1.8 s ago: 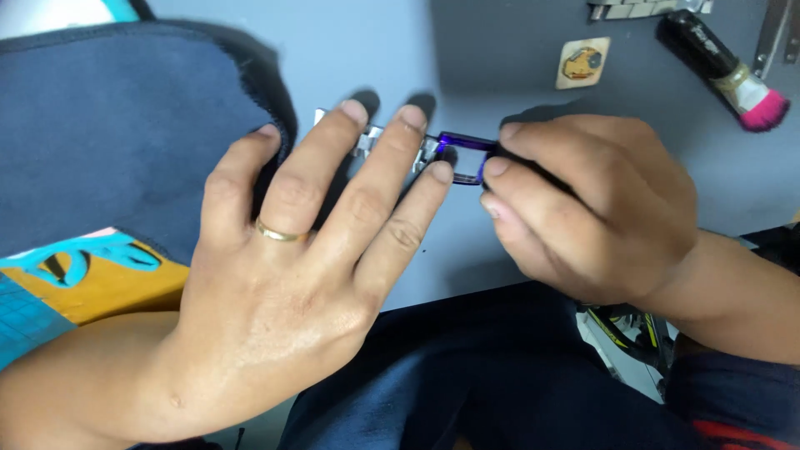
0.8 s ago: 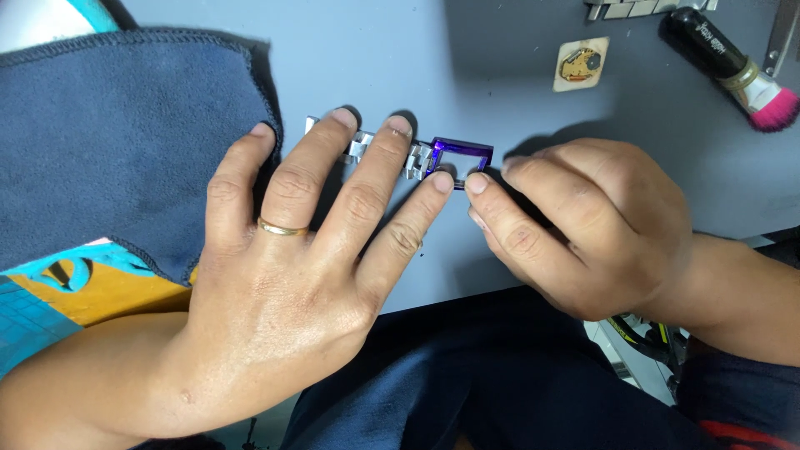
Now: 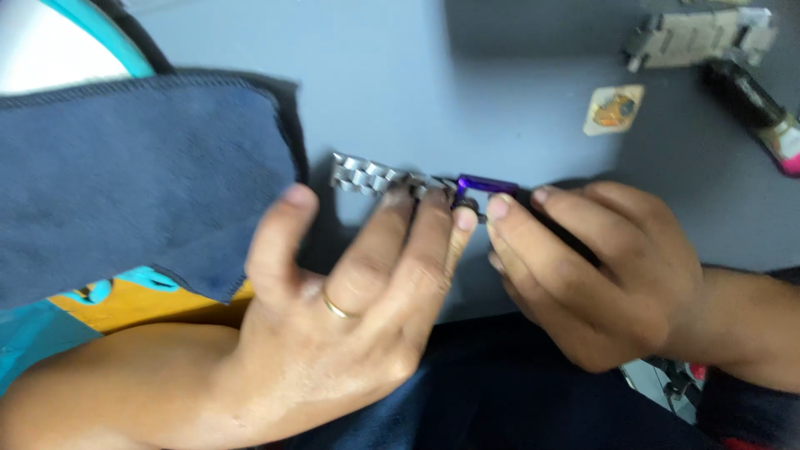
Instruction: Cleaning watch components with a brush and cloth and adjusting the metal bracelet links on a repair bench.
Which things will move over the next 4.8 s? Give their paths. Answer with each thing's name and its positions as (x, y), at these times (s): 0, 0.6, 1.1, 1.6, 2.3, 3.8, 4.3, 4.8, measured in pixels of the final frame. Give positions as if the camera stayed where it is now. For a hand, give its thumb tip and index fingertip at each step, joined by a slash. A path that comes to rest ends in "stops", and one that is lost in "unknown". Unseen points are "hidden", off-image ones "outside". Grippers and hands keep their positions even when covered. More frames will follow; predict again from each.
purple watch case with metal band: (438, 186) (434, 196) (431, 190) (433, 185) (422, 198) (444, 342) outside hidden
left hand: (439, 252)/(461, 207) (438, 249)/(461, 203) (462, 265)/(463, 204) (450, 260)/(473, 191) (432, 259)/(478, 212) (382, 384)/(372, 391) outside unknown
right hand: (502, 251)/(500, 222) (491, 242)/(500, 242) (504, 260)/(491, 231) (513, 256)/(491, 227) (501, 264)/(490, 227) (471, 286)/(494, 281) unknown

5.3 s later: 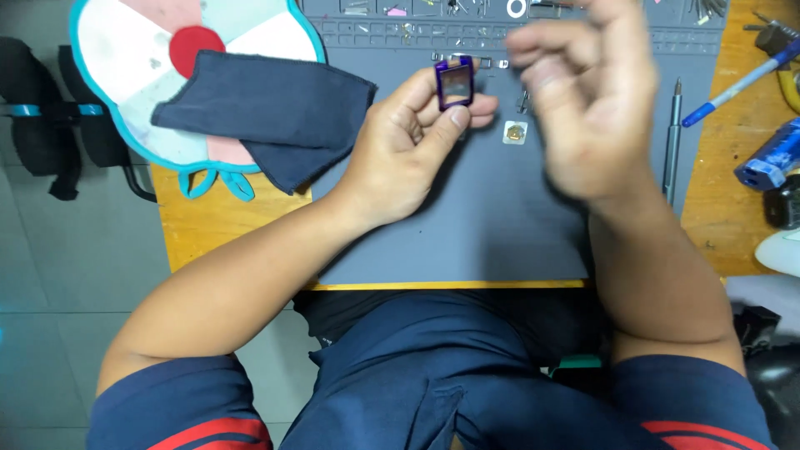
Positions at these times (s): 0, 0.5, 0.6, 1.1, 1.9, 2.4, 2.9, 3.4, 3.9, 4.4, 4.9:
purple watch case with metal band: (455, 93) (467, 105) (468, 105) (398, 95) (461, 131) (460, 172) (458, 174) (454, 169) (457, 150) (443, 184) (416, 162)
steel link bracelet piece: (525, 100) (525, 100) (525, 100) (525, 100) (525, 100) (525, 100) (525, 100) (537, 100) (528, 102) (517, 106) (524, 118)
left hand: (464, 113)/(475, 80) (467, 125)/(483, 83) (468, 126)/(483, 82) (439, 108)/(459, 48) (448, 93)/(494, 122) (482, 192)/(493, 160) (480, 199)/(493, 151) (473, 200)/(484, 147) (476, 172)/(490, 141) (466, 202)/(471, 147) (400, 122)/(404, 78)
right hand: (540, 63)/(564, 1) (555, 59)/(563, 0) (557, 63)/(549, 10) (432, 188)/(424, 84) (485, 117)/(491, 110) unknown

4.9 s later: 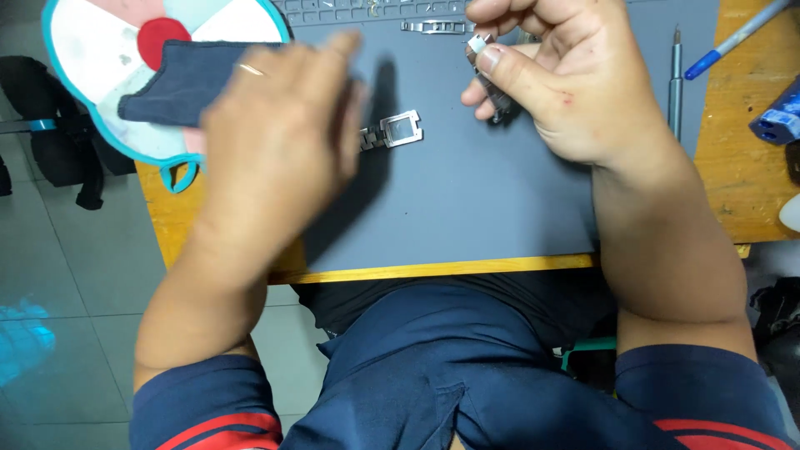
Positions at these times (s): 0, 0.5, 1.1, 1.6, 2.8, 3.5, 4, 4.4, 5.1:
steel link bracelet piece: (490, 77) (499, 113) (555, 119) (448, 128) hidden hidden hidden hidden hidden
dark blue cleaning cloth: (188, 84) (306, 108) (486, 127) (507, 129) (473, 137) (478, 146) (517, 139) (495, 113) (491, 134)
left hand: (357, 94)/(355, 44) (307, 86)/(283, 68) (413, 139)/(484, 86) (466, 121)/(458, 122) (430, 98)/(455, 87) (432, 140)/(443, 84) (433, 114)/(438, 89) (456, 126)/(451, 93) (453, 126)/(451, 94)
right hand: (476, 53)/(474, 17) (471, 76)/(467, 33) (516, 104)/(583, 44) (594, 74)/(584, 28) (464, 118)/(438, 105) (442, 164)/(436, 138) (488, 83)/(466, 124) (483, 75)/(472, 46) (473, 97)/(459, 93)

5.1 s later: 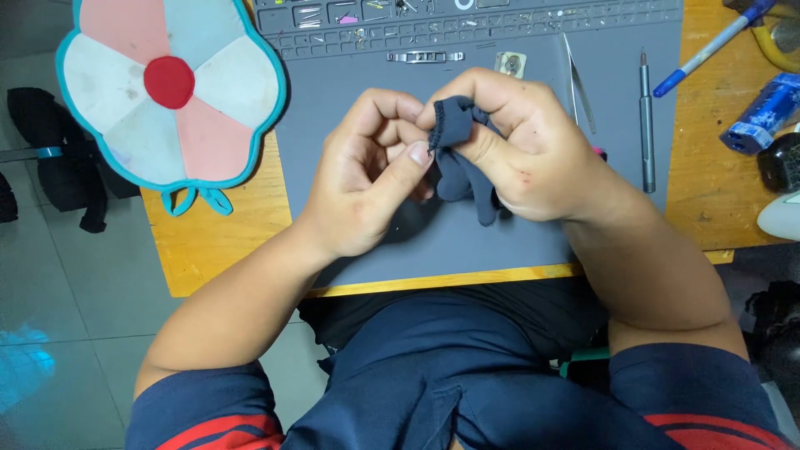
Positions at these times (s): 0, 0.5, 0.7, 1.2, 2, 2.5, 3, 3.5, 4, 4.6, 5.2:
dark blue cleaning cloth: (460, 156) (463, 125) (442, 148) (429, 139) (388, 129) (392, 129) (410, 144) (408, 147) (413, 121) (425, 162) (442, 129)
left hand: (425, 150)/(424, 121) (421, 147)/(423, 110) (391, 124)/(383, 62) (439, 158)/(422, 147) (378, 121)/(372, 120) (375, 116)/(369, 106) (404, 135)/(415, 116) (399, 145)/(405, 132) (407, 137)/(413, 132) (419, 153)/(408, 134) (404, 142)/(399, 90)
right hand: (441, 124)/(431, 120) (466, 101)/(448, 114) (434, 129)/(413, 107) (431, 147)/(417, 69) (440, 136)/(424, 116) (429, 145)/(442, 145) (429, 149)/(413, 121) (432, 145)/(423, 133) (431, 141)/(444, 139) (445, 143)/(413, 126) (446, 104)/(431, 78)

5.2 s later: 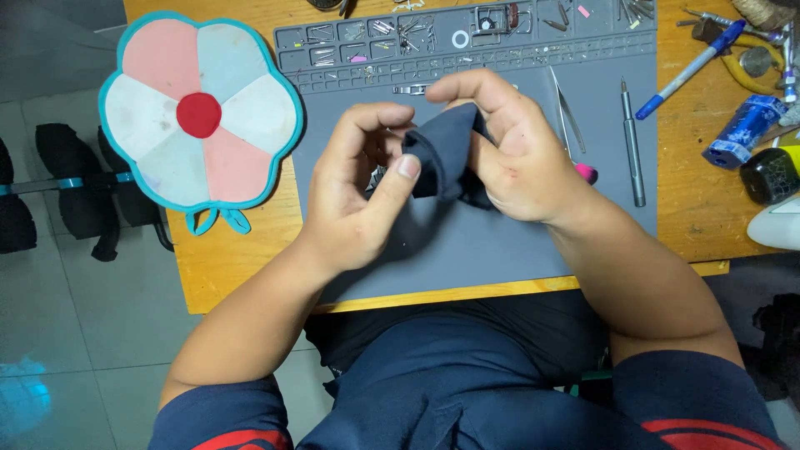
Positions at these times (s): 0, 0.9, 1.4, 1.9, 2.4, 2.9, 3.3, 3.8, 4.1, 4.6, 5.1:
dark blue cleaning cloth: (442, 150) (440, 147) (429, 140) (405, 140) (389, 137) (405, 148) (379, 134) (379, 125) (388, 138) (377, 139) (384, 143)
left hand: (409, 161)/(404, 118) (420, 171)/(429, 131) (410, 162)/(431, 132) (416, 154)/(411, 130) (406, 147)/(394, 149) (406, 148)/(400, 159) (409, 153)/(402, 150) (411, 142)/(405, 140) (413, 148)/(413, 152) (408, 153)/(410, 155) (404, 152)/(407, 161)
right hand: (445, 129)/(432, 107) (460, 128)/(463, 169) (437, 149)/(450, 125) (429, 158)/(427, 141) (424, 167)/(442, 147) (430, 172)/(455, 168) (428, 167)/(425, 161) (433, 148)/(428, 164) (432, 150)/(447, 167) (429, 156)/(450, 175) (434, 160)/(461, 178)

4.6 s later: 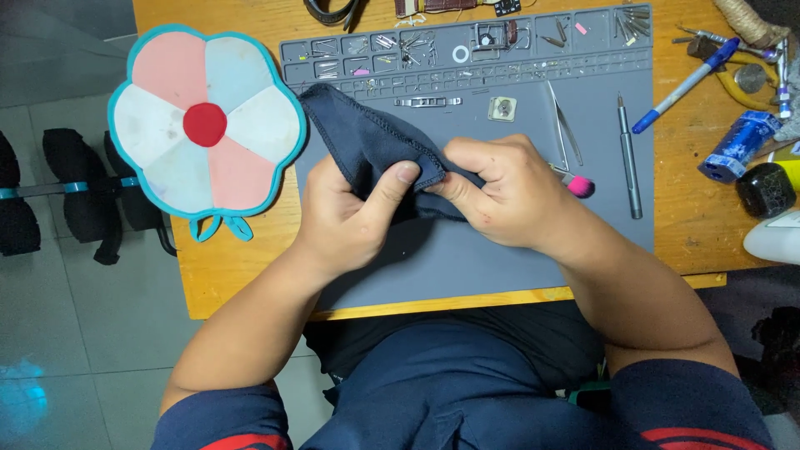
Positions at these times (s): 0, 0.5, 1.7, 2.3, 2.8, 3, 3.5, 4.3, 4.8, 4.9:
dark blue cleaning cloth: (379, 150) (386, 154) (373, 140) (381, 146) (374, 150) (379, 145) (403, 164) (407, 165) (368, 150) (368, 153)
left hand: (409, 163)/(410, 165) (405, 162)/(407, 171) (393, 150)/(404, 153) (410, 157)/(410, 157) (415, 170)/(411, 160) (418, 167)/(416, 166) (401, 172)/(411, 183) (425, 189)/(425, 192) (407, 165)/(418, 139) (421, 172)/(417, 137)
right hand: (429, 166)/(449, 185) (434, 170)/(461, 188) (430, 163)/(424, 169) (436, 170)/(457, 194) (429, 169)/(445, 181) (428, 170)/(421, 174) (441, 158)/(450, 183) (441, 164)/(444, 182) (443, 163)/(448, 182) (444, 161)/(433, 174)

